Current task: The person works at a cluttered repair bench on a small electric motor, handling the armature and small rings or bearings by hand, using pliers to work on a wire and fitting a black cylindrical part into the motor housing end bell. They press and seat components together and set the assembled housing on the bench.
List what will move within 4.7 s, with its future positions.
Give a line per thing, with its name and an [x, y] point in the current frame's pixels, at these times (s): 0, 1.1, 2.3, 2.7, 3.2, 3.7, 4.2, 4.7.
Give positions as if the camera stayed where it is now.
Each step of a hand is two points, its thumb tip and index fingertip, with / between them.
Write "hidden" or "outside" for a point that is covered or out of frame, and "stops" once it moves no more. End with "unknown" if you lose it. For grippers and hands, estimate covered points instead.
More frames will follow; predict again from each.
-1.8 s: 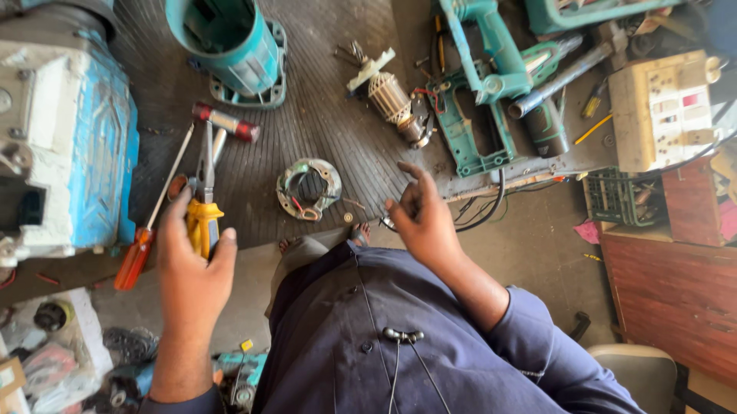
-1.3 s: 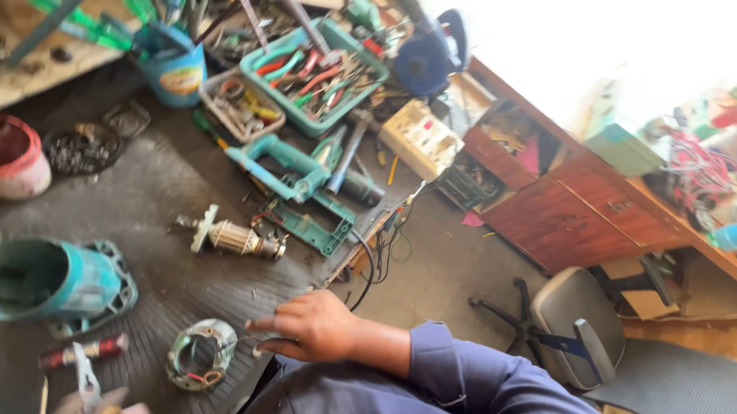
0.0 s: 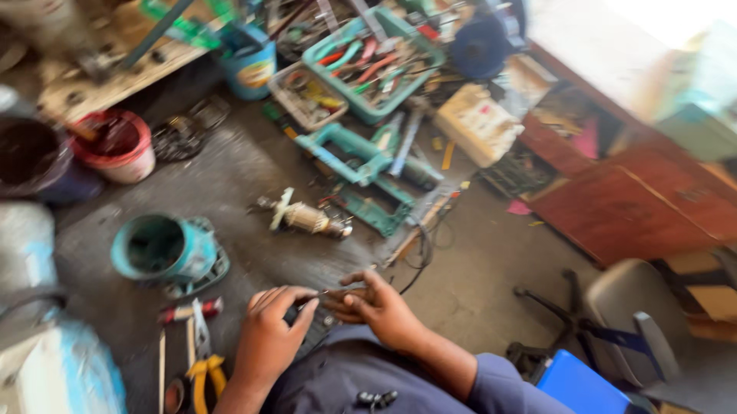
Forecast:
right hand: [348, 298]/[342, 285] [328, 293]/[327, 298] [325, 308]/[327, 299] [324, 311]/[327, 288] [324, 309]/[328, 287] [322, 310]/[328, 290] stops

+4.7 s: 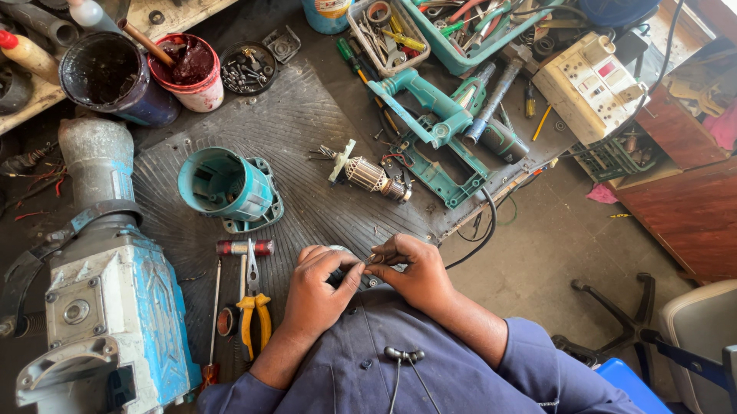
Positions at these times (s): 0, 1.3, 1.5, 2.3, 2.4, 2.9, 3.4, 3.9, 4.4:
right hand: [370, 270]/[380, 254] [372, 273]/[371, 252] [374, 271]/[373, 240] [378, 263]/[376, 257] [377, 263]/[376, 257] [374, 266]/[374, 262] stops

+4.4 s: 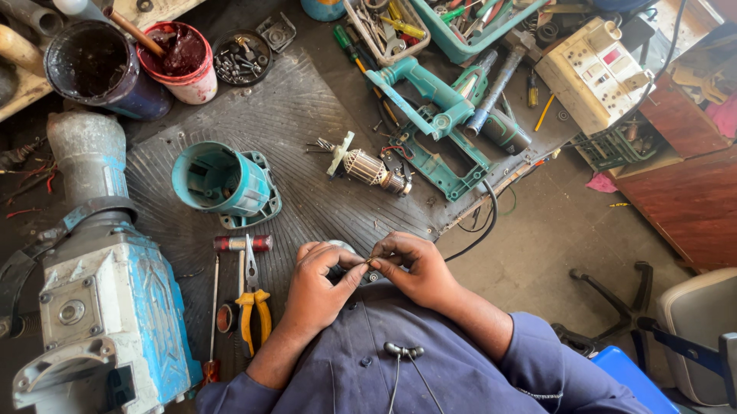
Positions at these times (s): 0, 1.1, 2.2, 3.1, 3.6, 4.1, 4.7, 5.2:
small metal spring ring: [372, 261] [374, 256] [368, 220] [369, 218] [375, 219] [378, 219] [377, 223] [374, 248]
left hand: [365, 267]/[357, 265] [366, 265]/[359, 260] [367, 263]/[360, 252] [367, 269]/[361, 260] [360, 267]/[358, 258] [362, 266]/[360, 254] [353, 261]/[346, 230] [353, 263]/[349, 250]
right hand: [374, 264]/[374, 259] [380, 264]/[375, 250] [386, 244]/[378, 227] [380, 243]/[382, 254] [379, 229]/[377, 213] [382, 228]/[379, 209] [382, 230]/[378, 211] [379, 253]/[375, 242]

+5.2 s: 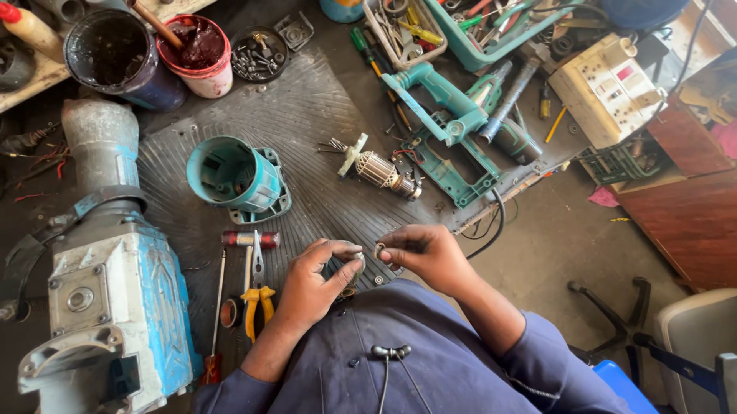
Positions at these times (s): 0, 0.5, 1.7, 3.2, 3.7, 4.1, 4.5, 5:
left hand: [359, 264]/[355, 251] [359, 264]/[354, 255] [360, 269]/[350, 252] [364, 270]/[358, 266] [368, 271]/[366, 264] [367, 264]/[363, 261] [369, 256]/[368, 253] [372, 268]/[369, 255]

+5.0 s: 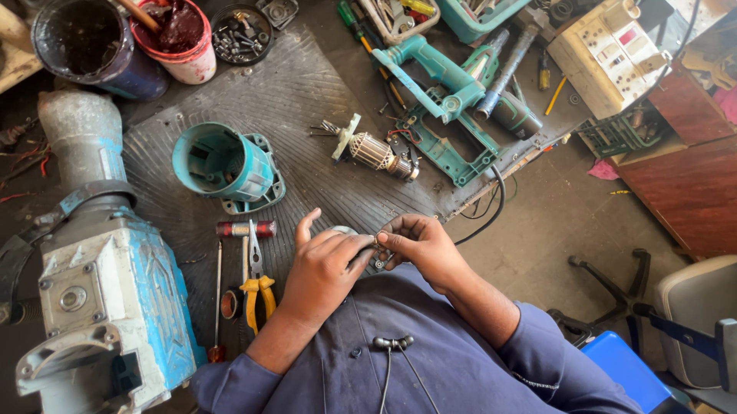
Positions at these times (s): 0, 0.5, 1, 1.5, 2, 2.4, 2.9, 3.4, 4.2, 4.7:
right hand: [384, 236]/[380, 239] [382, 237]/[379, 237] [382, 240]/[380, 241] [385, 237]/[379, 239] [381, 248]/[382, 249] [385, 243]/[380, 245] [381, 244]/[381, 239] [383, 242]/[380, 244] [385, 243]/[383, 244] [388, 251]/[385, 242]

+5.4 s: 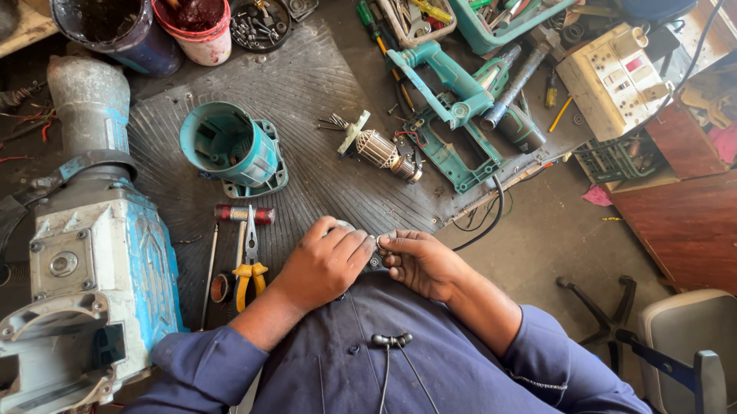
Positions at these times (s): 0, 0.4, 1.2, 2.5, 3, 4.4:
black electrical tape roll: [222, 287] [222, 287] [222, 287] [222, 287] [222, 287] [389, 294]
left hand: [365, 253]/[369, 239] [373, 252]/[369, 248] [363, 255]/[369, 239] [260, 356]/[244, 368] [238, 364]/[225, 340] [391, 294]/[369, 281]
right hand: [385, 239]/[385, 241] [388, 247]/[384, 241] [385, 241]/[382, 241] [363, 297]/[371, 295] [340, 324]/[346, 315] [414, 284]/[411, 278]

